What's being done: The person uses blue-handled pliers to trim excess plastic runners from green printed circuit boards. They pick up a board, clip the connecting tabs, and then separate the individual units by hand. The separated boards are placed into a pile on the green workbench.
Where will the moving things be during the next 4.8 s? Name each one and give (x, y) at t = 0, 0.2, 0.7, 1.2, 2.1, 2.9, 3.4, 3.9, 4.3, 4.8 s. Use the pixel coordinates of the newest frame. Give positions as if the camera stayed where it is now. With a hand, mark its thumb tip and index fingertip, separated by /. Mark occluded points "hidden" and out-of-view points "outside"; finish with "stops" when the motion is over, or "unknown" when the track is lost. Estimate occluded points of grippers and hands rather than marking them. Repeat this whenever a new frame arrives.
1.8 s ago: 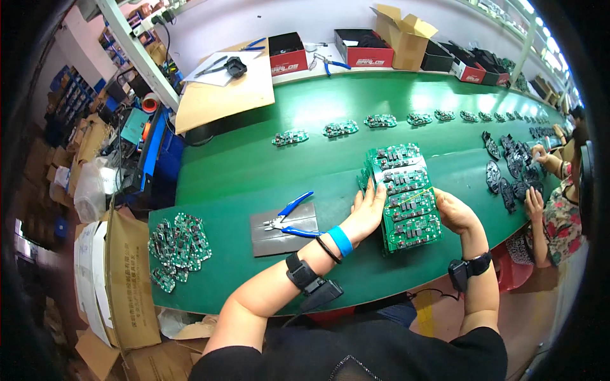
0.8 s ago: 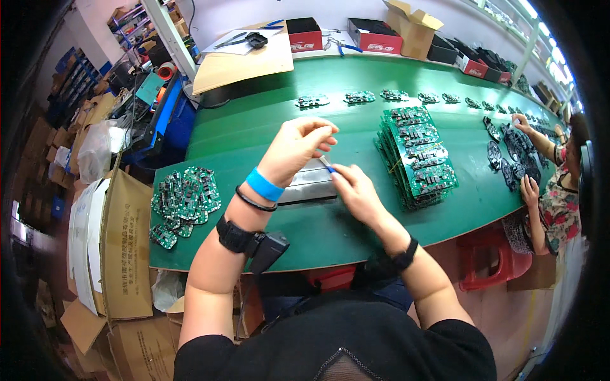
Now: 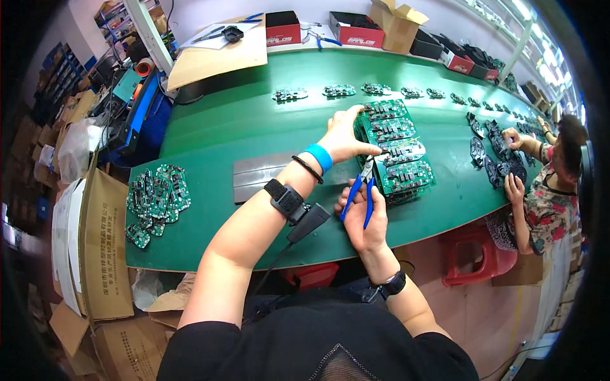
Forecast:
blue-handled pliers: (362, 186) (359, 192) (354, 200) (349, 212) (349, 203) (347, 204) (338, 197) (333, 189) stops
small green circuit board: hidden hidden hidden hidden hidden (135, 163) (258, 96) stops
small green circuit board: hidden hidden hidden hidden hidden (127, 153) (249, 91) (225, 92) (207, 109) (221, 101)
left hand: (378, 155)/(360, 108) (378, 152)/(359, 107) (376, 151)/(376, 143) (153, 239)/(144, 231) (141, 186)/(130, 187) (125, 141)/(127, 144) (249, 85)/(247, 88) (217, 86)/(216, 92) (244, 101)/(237, 90) (234, 105)/(223, 97)
right hand: (376, 187)/(349, 179) (370, 199)/(347, 192) (370, 211)/(350, 195) (378, 202)/(358, 188) (378, 199)/(359, 186) (376, 205)/(357, 189) (369, 210)/(350, 197) (368, 213)/(348, 199) stops

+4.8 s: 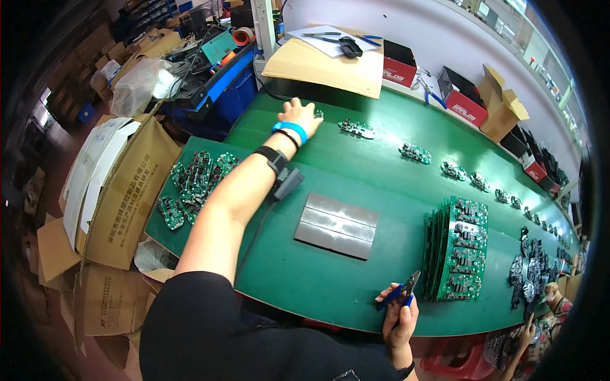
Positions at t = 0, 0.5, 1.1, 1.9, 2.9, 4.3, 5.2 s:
blue-handled pliers: (403, 291) (401, 290) (395, 290) (471, 261) (406, 255) (347, 263) (346, 262)
small green circuit board: (356, 129) (356, 129) (377, 133) (390, 198) stops
small green circuit board: (314, 114) (317, 125) (326, 155) stops
green circuit board panel: hidden hidden hidden (466, 239) (346, 245) (305, 280) (304, 282)
left hand: (323, 123)/(315, 110) (326, 130)/(335, 110) (369, 148)/(362, 118) (457, 236)/(452, 240) (327, 227)/(353, 220) (282, 266)/(305, 248) (283, 267)/(304, 248)
right hand: (408, 308)/(396, 284) (402, 307)/(395, 282) (383, 308)/(386, 282) (447, 273)/(482, 254) (387, 275)/(400, 245) (355, 280)/(359, 248) (358, 279)/(357, 248)

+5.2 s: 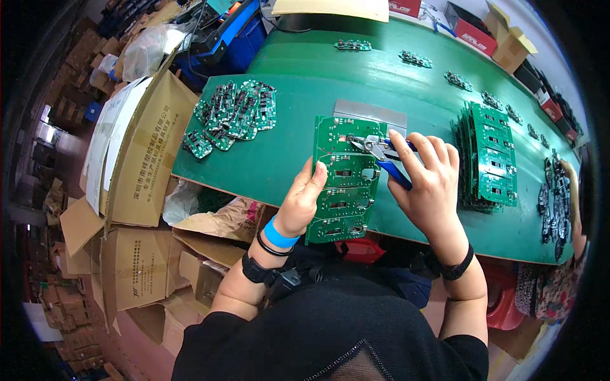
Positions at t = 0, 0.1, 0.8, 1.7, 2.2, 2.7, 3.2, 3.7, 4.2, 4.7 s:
blue-handled pliers: (385, 153) (385, 154) (382, 171) (366, 176) (367, 176) (393, 166) (378, 172) (361, 194) stops
green circuit board panel: (345, 179) (346, 178) (315, 180) (332, 172) (333, 172) (321, 172) (317, 175) (325, 163) stops
left hand: (322, 162)/(340, 145) (322, 162)/(341, 146) (285, 153)/(325, 141) (301, 153)/(323, 141) (303, 151)/(322, 149) (286, 149)/(321, 142) (282, 150)/(325, 139) (290, 139)/(314, 130) (291, 137)/(313, 135) (291, 138)/(314, 135)
right hand: (399, 175)/(394, 134) (397, 174)/(394, 134) (389, 193)/(388, 158) (383, 195)/(378, 154) (385, 195)/(377, 155) (399, 186)/(402, 150) (389, 191)/(390, 154) (379, 212)/(371, 173) stops

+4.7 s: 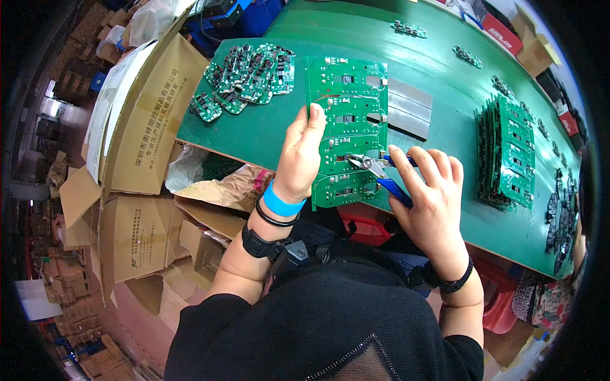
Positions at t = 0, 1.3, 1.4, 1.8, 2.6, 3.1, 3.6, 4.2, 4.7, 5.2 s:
blue-handled pliers: (383, 171) (380, 168) (379, 168) (410, 157) (405, 178) (367, 187) (366, 186) (363, 185) (359, 183) (356, 182)
green circuit board panel: (348, 133) (345, 132) (345, 133) (334, 137) (336, 126) (335, 120) (336, 120) (334, 119) (328, 119) (328, 118)
left hand: (313, 103)/(337, 104) (311, 98)/(337, 97) (311, 99)/(338, 98) (294, 106)/(338, 106) (291, 94)/(332, 91) (297, 86)/(324, 81) (297, 87)/(323, 76) (297, 86)/(325, 80) (289, 87)/(318, 78) (287, 86)/(315, 76)
right hand: (400, 195)/(394, 149) (399, 191)/(392, 147) (401, 189)/(392, 147) (424, 178)/(423, 139) (418, 196)/(420, 154) (395, 208)/(385, 162) (396, 205)/(384, 161) (395, 206)/(382, 162) stops

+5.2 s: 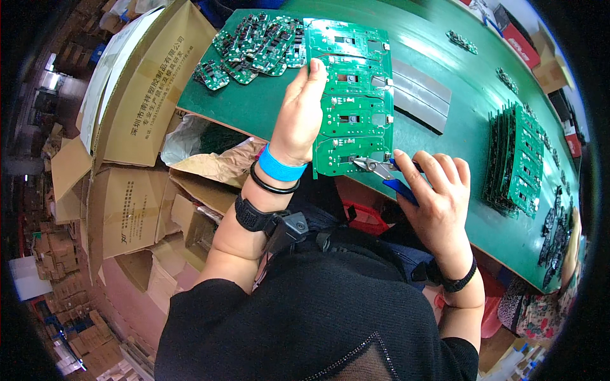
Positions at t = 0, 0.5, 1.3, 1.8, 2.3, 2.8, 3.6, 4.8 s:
blue-handled pliers: (388, 172) (419, 155) (423, 161) (442, 158) stops
green circuit board panel: (352, 99) (335, 102) (334, 134) (362, 162) (325, 13) (429, 70) (432, 75) (436, 72)
left hand: (311, 59)/(341, 54) (291, 67)/(335, 65) (305, 95)/(360, 94) (336, 111)/(387, 122) (314, 3)/outside (435, 64)/(452, 59) (431, 65)/(449, 64) (436, 65)/(452, 61)
right hand: (406, 196)/(399, 154) (421, 176)/(431, 136) (423, 178)/(438, 144) (404, 150)/(407, 146) (379, 133)/(385, 130) (393, 137)/(392, 136) (428, 148)/(423, 121) (438, 142)/(434, 121)

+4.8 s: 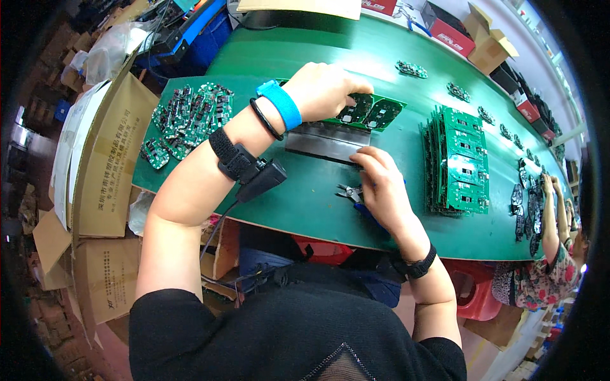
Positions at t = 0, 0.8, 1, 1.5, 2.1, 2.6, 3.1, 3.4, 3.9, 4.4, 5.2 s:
green circuit board panel: (353, 109) (352, 111) (352, 115) (340, 103) (331, 114) (328, 121) (332, 109) (333, 109) (332, 106) (301, 93) (361, 56)
thin green edge strip: hidden hidden hidden hidden (328, 149) (309, 173) stops
pair of small green circuit boards: hidden hidden hidden hidden hidden hidden hidden hidden (358, 110) (363, 135) (378, 189)
left hand: (351, 101)/(367, 92) (346, 101)/(364, 94) (347, 107)/(365, 101) (350, 88)/(364, 72) (348, 90)/(348, 90) (347, 91)/(346, 98) (323, 108)/(326, 100) (323, 99)/(327, 94) (327, 77)/(326, 82) (317, 66)/(314, 70) (361, 36)/(357, 39)
right hand: (367, 175)/(357, 158) (357, 183)/(349, 160) (357, 183)/(349, 160) (357, 181)/(349, 161) (378, 153)/(373, 155) (367, 160)/(360, 129) (353, 111)/(357, 103) (356, 105)/(362, 95) (352, 91)/(355, 91) (354, 109)/(354, 94) (371, 170)/(366, 145)

